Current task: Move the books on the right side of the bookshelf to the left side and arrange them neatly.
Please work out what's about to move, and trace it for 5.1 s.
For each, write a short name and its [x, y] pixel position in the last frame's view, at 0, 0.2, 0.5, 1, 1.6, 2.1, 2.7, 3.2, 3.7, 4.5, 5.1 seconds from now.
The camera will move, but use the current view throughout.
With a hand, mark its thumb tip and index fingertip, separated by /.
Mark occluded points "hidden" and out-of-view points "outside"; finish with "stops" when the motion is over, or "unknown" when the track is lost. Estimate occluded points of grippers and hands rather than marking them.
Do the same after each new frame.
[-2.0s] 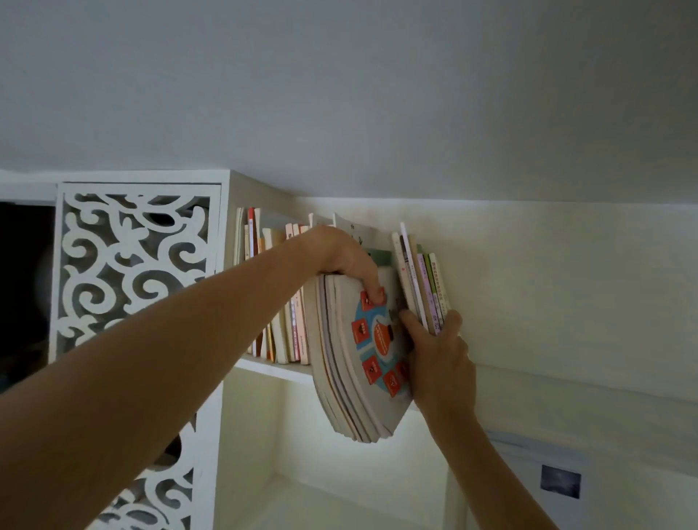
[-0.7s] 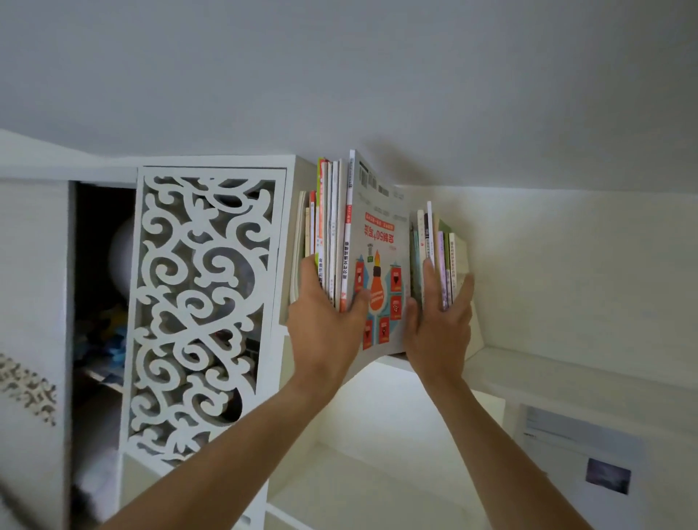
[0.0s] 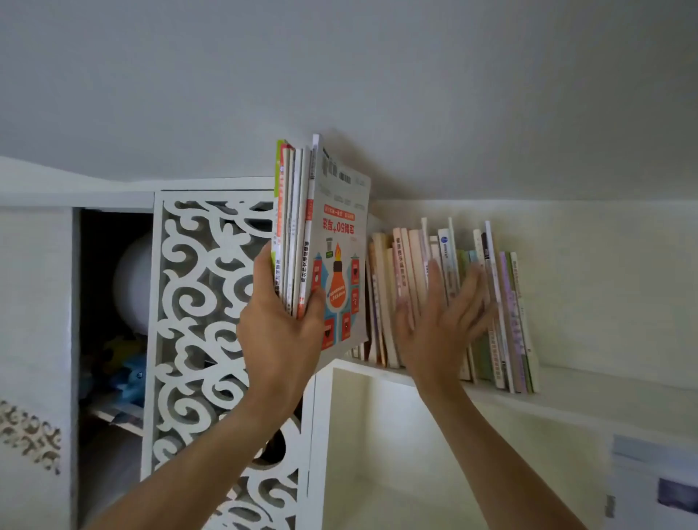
stack of workbooks with light bulb cover: [316, 249] [299, 250] [297, 263] [317, 260] [337, 254] [299, 252] [325, 257] [326, 261] [358, 256] [360, 260] [430, 241]
bunch of thin white, purple and green books: [510, 317] [510, 317] [510, 317] [510, 317] [510, 317] [510, 317] [510, 317] [510, 317] [510, 317] [510, 317] [495, 282]
left hand: [319, 290]/[285, 246] [302, 288]/[265, 238] [302, 295]/[268, 250] [322, 297]/[289, 250] [344, 293]/[308, 243] [311, 287]/[272, 245] [330, 291]/[298, 248] [334, 290]/[300, 249] [372, 281]/[335, 243] [375, 290]/[341, 253] [436, 295]/[397, 239]
right hand: [402, 297]/[440, 263] [354, 298]/[410, 260] [366, 305]/[419, 260] [376, 299]/[430, 263] [386, 293]/[434, 257] [368, 296]/[423, 261] [374, 296]/[428, 260] [378, 292]/[432, 259] [396, 295]/[446, 260] [387, 296]/[435, 261] [482, 304]/[537, 273]

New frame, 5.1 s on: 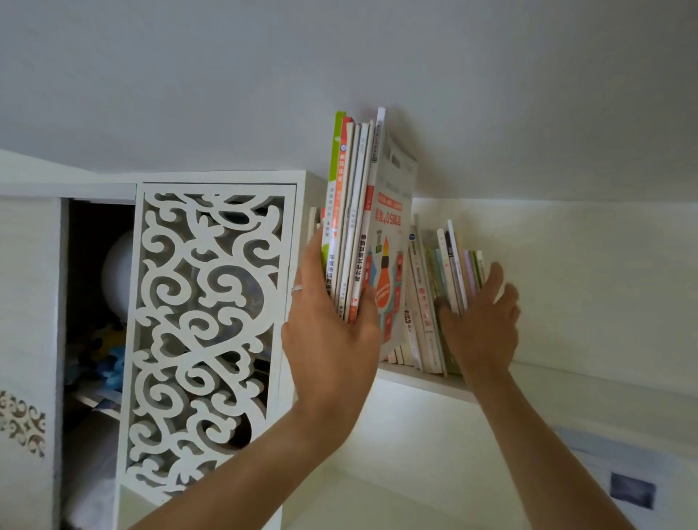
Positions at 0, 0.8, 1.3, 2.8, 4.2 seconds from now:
stack of workbooks with light bulb cover: [365, 232] [458, 250] [502, 261] [454, 290] [475, 287]
bunch of thin white, purple and green books: [462, 279] [500, 293] [574, 292] [488, 293] [489, 281]
left hand: [372, 284]/[333, 228] [460, 297]/[421, 244] [516, 296]/[468, 251] [472, 304]/[432, 256] [416, 291]/[400, 256]
right hand: [442, 299]/[495, 269] [466, 308]/[499, 286] [533, 318]/[571, 312] [484, 304]/[496, 289] [453, 347]/[521, 279]

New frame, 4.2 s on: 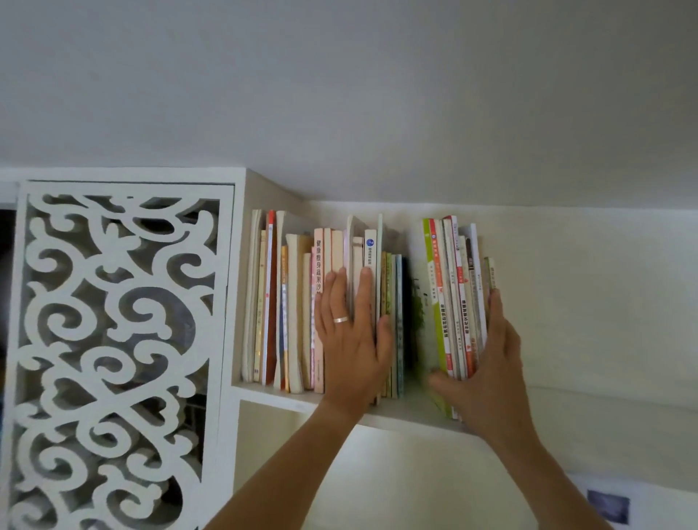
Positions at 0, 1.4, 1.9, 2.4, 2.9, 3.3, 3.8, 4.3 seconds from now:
stack of workbooks with light bulb cover: [450, 306] [410, 311] stops
bunch of thin white, purple and green books: [480, 306] [432, 317] [434, 331] stops
thin magazines with blue spines: [252, 295] [252, 295] [244, 301] [237, 286] [237, 279] [220, 271] [208, 312] [210, 337]
left hand: [383, 312]/[362, 271] [261, 216]/[258, 216] [255, 227]/[234, 206] [252, 215]/[227, 226] [223, 219]/[220, 224] [226, 216]/[193, 241] [209, 217]/[212, 215] [236, 281]/[221, 272]
right hand: [427, 375]/[499, 294] [433, 345]/[466, 309] [426, 339]/[465, 308] [267, 346]/[280, 318] [230, 371]/[251, 328] [231, 355]/[262, 325] [198, 364]/[240, 322] [223, 375]/[242, 338]

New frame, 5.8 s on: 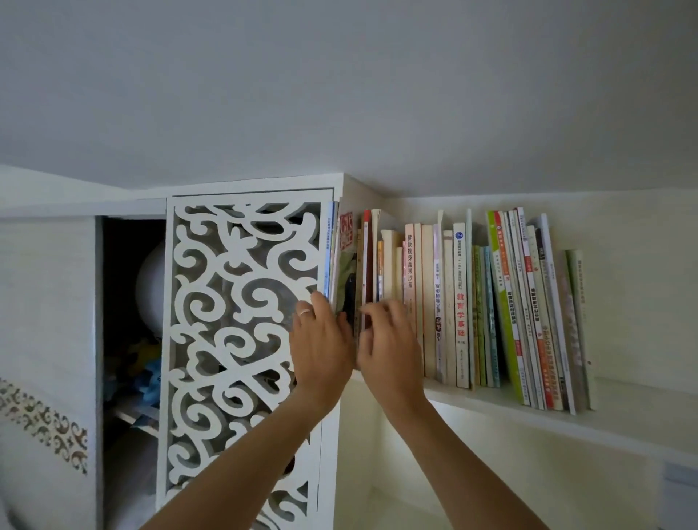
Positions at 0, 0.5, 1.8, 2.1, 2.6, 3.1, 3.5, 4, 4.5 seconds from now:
bunch of thin white, purple and green books: [561, 319] [561, 319] [561, 319] [561, 319] [561, 319] [663, 407] outside outside outside
thin magazines with blue spines: [336, 273] [345, 248] [346, 283] stops
yellow textbook with orange title: [356, 271] [356, 271] [359, 259] [360, 294] [517, 278] [586, 247] [598, 252] [636, 305] [609, 311]
left hand: [336, 309]/[327, 308] [361, 305]/[340, 271] [358, 253]/[350, 228] [359, 269]/[347, 251] [456, 309]/[477, 242] [586, 313]/[601, 296] [570, 318]/[583, 309] [557, 340]/[554, 349] [584, 335]/[585, 316]
right hand: [366, 324]/[363, 311] [548, 303]/[588, 276] [522, 320]/[572, 288] [523, 317]/[573, 286] [534, 320]/[552, 291] [564, 351]/[572, 332] [583, 352]/[631, 291] [624, 347]/[627, 307] [610, 347]/[603, 299]

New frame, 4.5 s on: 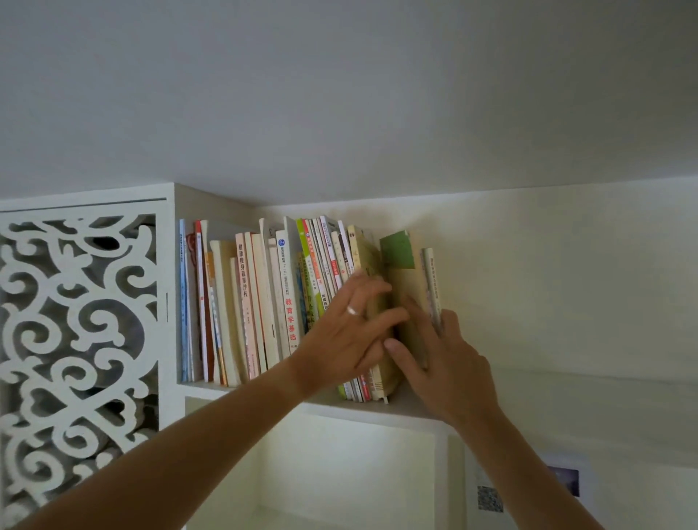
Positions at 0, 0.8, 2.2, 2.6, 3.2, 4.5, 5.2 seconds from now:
stack of workbooks with light bulb cover: [325, 273] [312, 253] [349, 290] [349, 286] [335, 291] [314, 287] [314, 287]
bunch of thin white, purple and green books: [414, 290] [366, 301] [391, 280] [391, 281] [378, 281] [356, 275] [356, 275]
yellow textbook with orange title: [371, 306] [353, 260] stops
bunch of small green and teal books: [305, 290] [305, 290] [329, 376] [322, 317] [301, 329] [452, 278] [408, 324]
left hand: [388, 328]/[396, 310] [344, 306]/[333, 269] [338, 289]/[320, 246] [329, 269]/[311, 243] [318, 285]/[287, 275] [465, 236]/[430, 225] [392, 304]/[381, 268]
right hand: [397, 338]/[409, 293] [354, 349]/[392, 283] [341, 351]/[410, 288] [338, 348]/[407, 289] [331, 348]/[399, 290] [499, 327]/[488, 312] [416, 344]/[424, 326]

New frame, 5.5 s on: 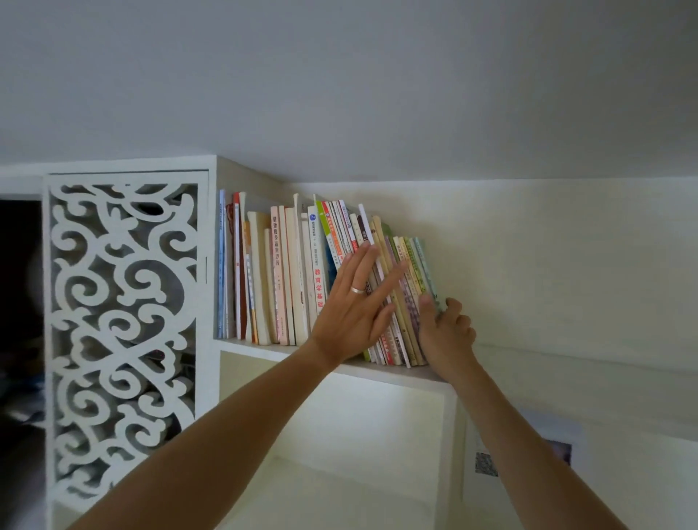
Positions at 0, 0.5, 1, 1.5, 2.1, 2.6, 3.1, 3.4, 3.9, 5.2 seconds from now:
bunch of small green and teal books: [420, 284] [428, 301] stops
worn beige paperback: [260, 278] [260, 278] [260, 278] [260, 278] [260, 278] [260, 278] [256, 273] [257, 279] [363, 244] [424, 273]
left hand: [392, 296]/[396, 260] [346, 279]/[326, 244] [334, 292]/[323, 255] [329, 307]/[327, 275] [330, 309]/[329, 278] [308, 274]/[302, 246] [279, 243]/[265, 228] [242, 232]/[244, 217] [291, 162]/[286, 147] [275, 249]/[265, 220]
right hand: [425, 296]/[444, 301] [371, 276]/[398, 251] [345, 288]/[393, 251] [339, 295]/[393, 254] [341, 297]/[394, 253] [346, 294]/[398, 255] [348, 290]/[401, 257] [345, 291]/[399, 258] [439, 296]/[425, 263] [401, 291]/[439, 283]

